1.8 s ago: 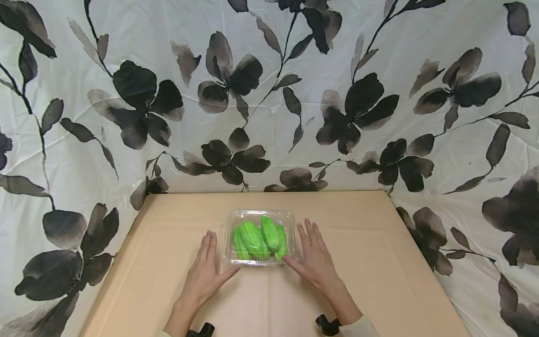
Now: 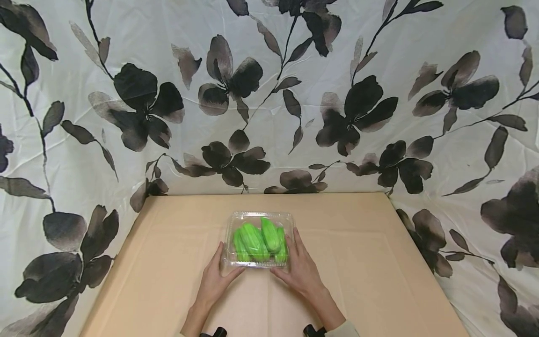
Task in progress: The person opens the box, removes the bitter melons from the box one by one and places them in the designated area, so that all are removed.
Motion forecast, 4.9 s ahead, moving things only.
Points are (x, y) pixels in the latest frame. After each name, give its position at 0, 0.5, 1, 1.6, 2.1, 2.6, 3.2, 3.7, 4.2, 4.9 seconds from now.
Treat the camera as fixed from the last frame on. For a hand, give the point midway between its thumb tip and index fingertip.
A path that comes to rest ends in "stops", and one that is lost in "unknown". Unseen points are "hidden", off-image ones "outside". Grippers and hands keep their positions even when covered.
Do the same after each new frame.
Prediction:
clear plastic box's hinged lid: (259, 238) (259, 238) (259, 238) (259, 238) (260, 237) (260, 237) (261, 237) (260, 237) (260, 231) (260, 217)
right hand: (277, 253) (277, 252) (278, 250) (278, 249) (282, 250) (286, 250) (287, 250) (289, 247) (294, 241) (294, 218)

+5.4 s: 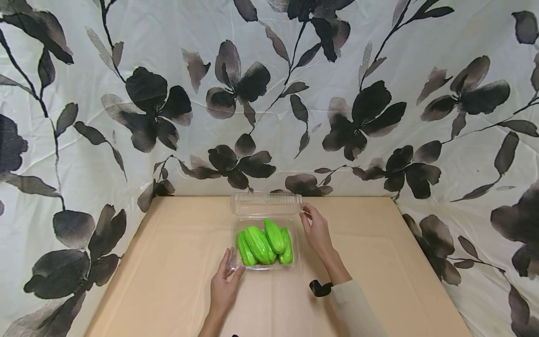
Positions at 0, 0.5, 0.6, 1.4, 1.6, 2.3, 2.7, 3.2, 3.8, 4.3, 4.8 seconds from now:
clear plastic box's hinged lid: (267, 205) (266, 196) stops
right hand: (300, 210) (298, 202) (298, 201) (292, 203) (292, 203) (290, 202) (289, 204) (290, 205) (290, 211) (284, 223) (276, 236)

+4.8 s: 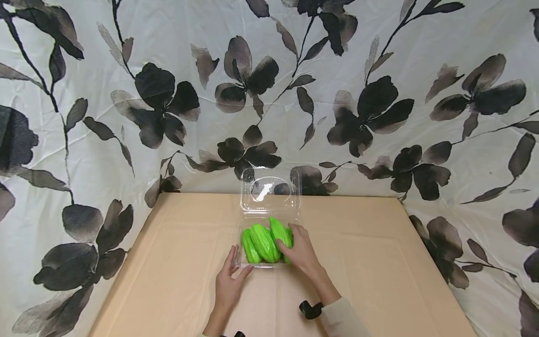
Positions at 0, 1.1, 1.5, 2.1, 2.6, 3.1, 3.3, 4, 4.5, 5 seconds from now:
green bitter melon: (280, 233) (278, 234) (278, 234) (282, 232) (290, 228) (303, 225) (308, 227) (318, 232) (317, 239) (315, 241)
right hand: (282, 233) (279, 239) (280, 239) (283, 238) (291, 235) (304, 233) (308, 234) (317, 240) (317, 247) (316, 250)

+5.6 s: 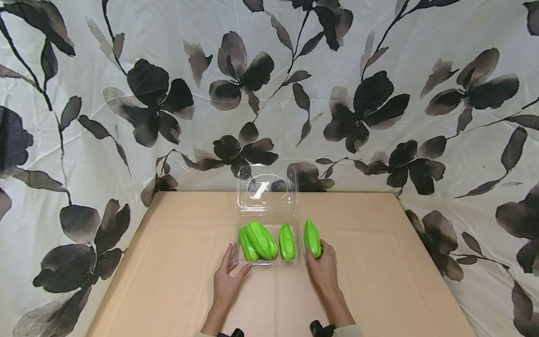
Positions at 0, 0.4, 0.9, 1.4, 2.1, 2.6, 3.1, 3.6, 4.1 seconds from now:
right hand: (314, 247) (314, 246) (317, 243) (317, 240) (310, 237) (301, 237) (292, 238) (284, 241) (274, 244)

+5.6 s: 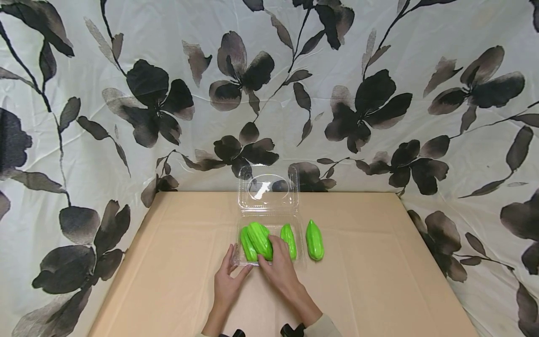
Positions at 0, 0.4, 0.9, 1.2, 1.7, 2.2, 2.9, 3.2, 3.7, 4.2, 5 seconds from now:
green bitter melon: (260, 241) (260, 241) (260, 241) (261, 240) (262, 240) (264, 239) (267, 239) (268, 238) (274, 237) (280, 237) (289, 237)
right hand: (262, 248) (261, 247) (261, 247) (261, 247) (263, 247) (265, 246) (269, 245) (272, 244) (276, 243) (282, 244) (292, 244)

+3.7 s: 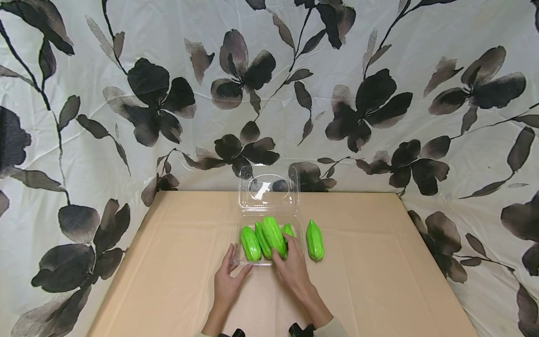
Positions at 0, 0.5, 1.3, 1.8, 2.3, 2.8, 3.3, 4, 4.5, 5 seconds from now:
green bitter melon: (275, 237) (280, 237) (290, 236) (297, 236) (307, 235) (316, 234) (324, 233) (330, 235) stops
right hand: (277, 243) (282, 243) (293, 243) (300, 244) (310, 243) (319, 242) (327, 242) (332, 244) stops

